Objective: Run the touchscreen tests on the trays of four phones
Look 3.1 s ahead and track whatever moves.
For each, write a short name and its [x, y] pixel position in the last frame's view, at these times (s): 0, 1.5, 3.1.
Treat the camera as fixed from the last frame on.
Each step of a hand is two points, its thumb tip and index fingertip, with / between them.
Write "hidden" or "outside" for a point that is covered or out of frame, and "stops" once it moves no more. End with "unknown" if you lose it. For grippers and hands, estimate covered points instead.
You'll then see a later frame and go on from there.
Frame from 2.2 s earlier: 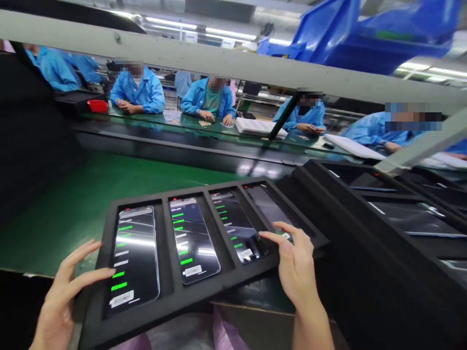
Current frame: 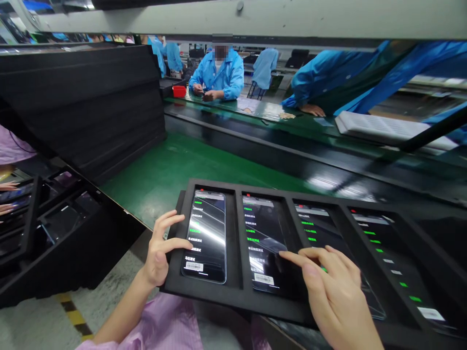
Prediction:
left hand: [156, 257]/[191, 250] [157, 257]/[187, 236] [156, 256]/[194, 251]
right hand: [302, 271]/[279, 255] [303, 271]/[278, 258] [291, 276]/[267, 268]

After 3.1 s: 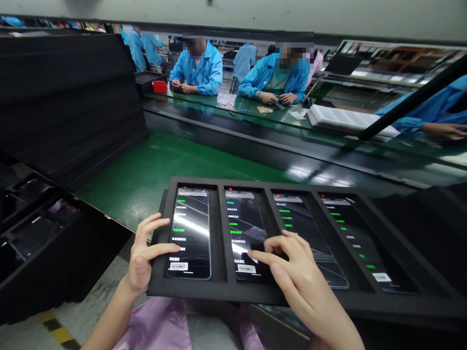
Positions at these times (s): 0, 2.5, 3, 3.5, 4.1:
right hand: [269, 263]/[249, 257] [431, 273]/[381, 269] [436, 265]/[379, 252] [416, 259]/[368, 249] [358, 256]/[319, 246]

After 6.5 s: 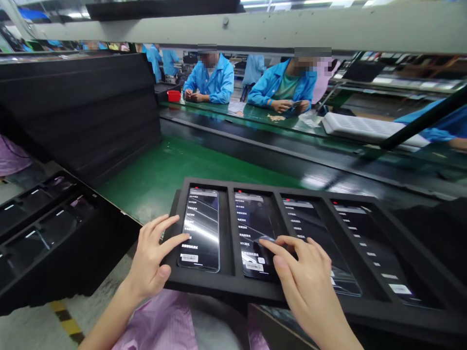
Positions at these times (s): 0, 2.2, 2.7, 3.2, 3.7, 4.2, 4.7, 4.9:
right hand: [277, 261]/[260, 244] [370, 304]/[330, 273] [267, 282]/[251, 263] [273, 274]/[256, 257] [347, 281]/[318, 266] [436, 301]/[393, 279] outside/[422, 301] outside/[411, 294]

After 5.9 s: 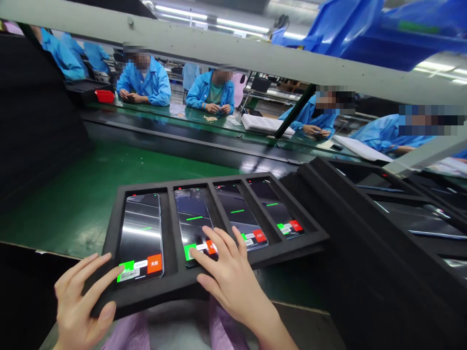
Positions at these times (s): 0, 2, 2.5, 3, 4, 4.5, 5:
black foam tray with four phones: [219, 222] outside outside [423, 174] stops
left hand: [112, 295]/[125, 266] [309, 140]/[280, 109] [347, 144]/[343, 131] [186, 220]/[189, 220] [177, 228]/[182, 218] [211, 229]/[208, 220] [200, 229]/[206, 221]

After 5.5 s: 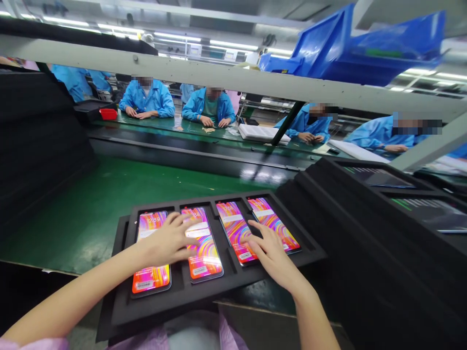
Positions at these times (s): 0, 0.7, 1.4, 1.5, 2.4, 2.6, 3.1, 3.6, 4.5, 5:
left hand: [196, 248]/[195, 246] [125, 237]/[130, 222] [132, 269]/[134, 236] [135, 270]/[136, 236] [127, 254]/[132, 239] [128, 253]/[133, 238] [129, 290]/[143, 270] [146, 332]/[158, 271] [155, 318]/[161, 263] [148, 305]/[158, 263]
right hand: [248, 239]/[240, 241] [248, 238]/[242, 225] [208, 259]/[197, 252] [208, 258]/[197, 254] [277, 250]/[261, 245] [291, 245]/[278, 242] [233, 264]/[219, 257] [191, 268]/[177, 263] [267, 251]/[255, 246] [301, 245]/[290, 238]

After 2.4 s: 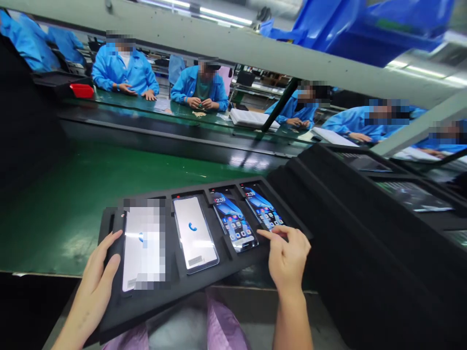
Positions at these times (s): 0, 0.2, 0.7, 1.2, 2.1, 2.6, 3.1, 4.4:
left hand: [114, 251]/[119, 234] [115, 251]/[120, 232] [119, 289]/[134, 266] [141, 333]/[151, 267] [150, 316]/[154, 258] [142, 304]/[150, 258] [131, 308]/[138, 266] [123, 304]/[130, 267]
right hand: [272, 235]/[256, 231] [285, 229]/[270, 226] [230, 253]/[215, 246] [187, 260]/[172, 256] [263, 237]/[249, 231] [293, 228]/[281, 222] [231, 253]/[216, 243] [165, 267]/[154, 266]

